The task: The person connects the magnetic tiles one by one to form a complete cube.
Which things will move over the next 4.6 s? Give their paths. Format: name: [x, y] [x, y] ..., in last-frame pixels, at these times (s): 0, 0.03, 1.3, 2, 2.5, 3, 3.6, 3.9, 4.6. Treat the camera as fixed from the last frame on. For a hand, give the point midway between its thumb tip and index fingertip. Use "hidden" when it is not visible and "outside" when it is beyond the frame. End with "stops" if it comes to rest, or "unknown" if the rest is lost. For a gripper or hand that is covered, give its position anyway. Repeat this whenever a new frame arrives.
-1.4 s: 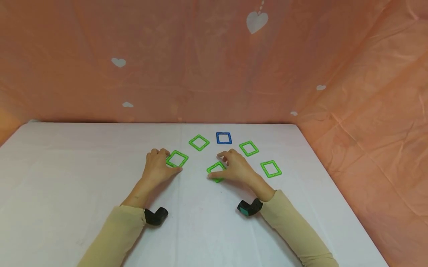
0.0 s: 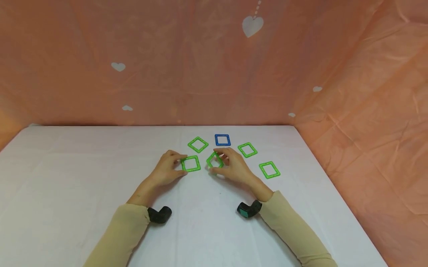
green square magnetic tile: [191, 164] [191, 164] [196, 165] [196, 165] [197, 166] [198, 169] stops
green square magnetic tile: [215, 161] [215, 161] [212, 159] [210, 159] [211, 158] [208, 157] [202, 154] [199, 154] [196, 154]
right hand: [210, 160] [210, 160] [209, 156] [210, 154] [212, 154] [210, 153] [204, 151] [200, 150] [201, 145]

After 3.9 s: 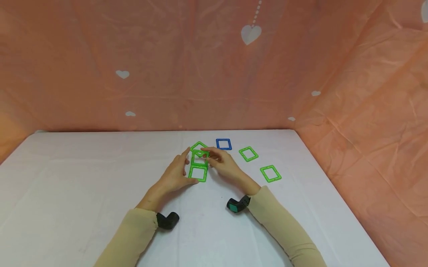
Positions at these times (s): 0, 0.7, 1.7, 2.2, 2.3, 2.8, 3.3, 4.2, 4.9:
green square magnetic tile: [199, 149] [199, 149] [200, 149] [202, 149] [204, 150] [212, 154] [215, 158] [215, 159] [213, 162]
right hand: [201, 154] [202, 149] [200, 148] [203, 151] [203, 151] [212, 160] [214, 161] [212, 158] [210, 161]

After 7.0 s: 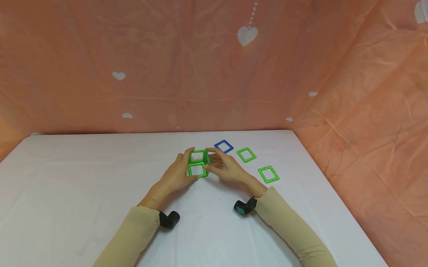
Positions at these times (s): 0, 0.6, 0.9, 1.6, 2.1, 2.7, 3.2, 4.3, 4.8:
right hand: [203, 159] [203, 159] [204, 158] [205, 159] [206, 157] [205, 157] [204, 156] [218, 145] [218, 148]

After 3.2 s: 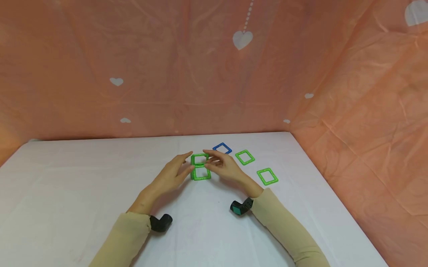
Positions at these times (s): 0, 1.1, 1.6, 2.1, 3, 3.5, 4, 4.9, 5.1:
blue and brown square magnetic tile: [222, 149] [222, 149] [220, 151] [218, 153] [215, 158] [214, 163] [213, 165] stops
right hand: [202, 159] [216, 148] [217, 151] [214, 152] [212, 157] [212, 162] [210, 164] stops

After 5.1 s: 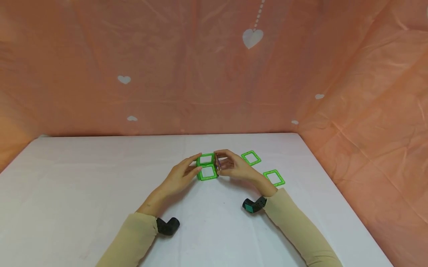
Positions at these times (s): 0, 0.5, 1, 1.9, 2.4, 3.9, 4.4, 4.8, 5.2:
green square magnetic tile: [199, 168] [199, 167] [199, 169] [202, 172] [203, 173] [208, 172] stops
blue and brown square magnetic tile: [217, 165] [217, 164] [217, 163] [215, 161] [214, 160] [208, 157] stops
right hand: [213, 162] [215, 158] [216, 160] [216, 158] [216, 158] [210, 159] [210, 159] [223, 156] [234, 155]

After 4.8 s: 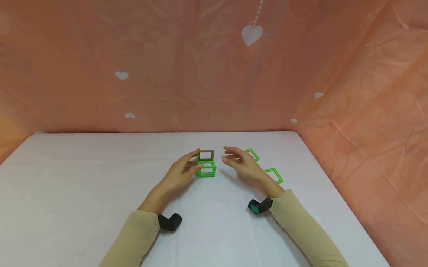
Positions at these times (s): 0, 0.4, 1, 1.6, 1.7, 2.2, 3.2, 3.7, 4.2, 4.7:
green square magnetic tile: [250, 156] [250, 156] [249, 156] [249, 156] [248, 157] [244, 155] [235, 155] [231, 156] [227, 160] [222, 163]
right hand: [221, 154] [232, 153] [242, 154] [245, 155] [245, 156] [241, 154] [232, 153] [229, 155] [225, 158] [221, 160]

